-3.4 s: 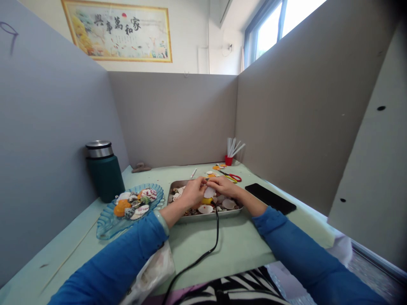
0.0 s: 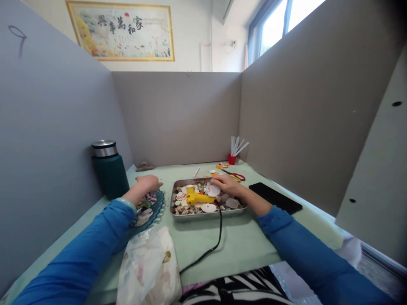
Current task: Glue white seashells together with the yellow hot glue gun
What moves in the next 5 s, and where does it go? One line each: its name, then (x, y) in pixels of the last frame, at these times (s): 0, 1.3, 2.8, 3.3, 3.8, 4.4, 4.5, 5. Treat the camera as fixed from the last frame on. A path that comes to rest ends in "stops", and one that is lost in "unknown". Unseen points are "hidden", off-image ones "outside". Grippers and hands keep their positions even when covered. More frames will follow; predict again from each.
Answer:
white plastic bag: (149, 268) (149, 268) (149, 268) (149, 268) (149, 268) (149, 268) (149, 268) (132, 237)
blue glass dish: (140, 216) (140, 216) (140, 216) (133, 217) stops

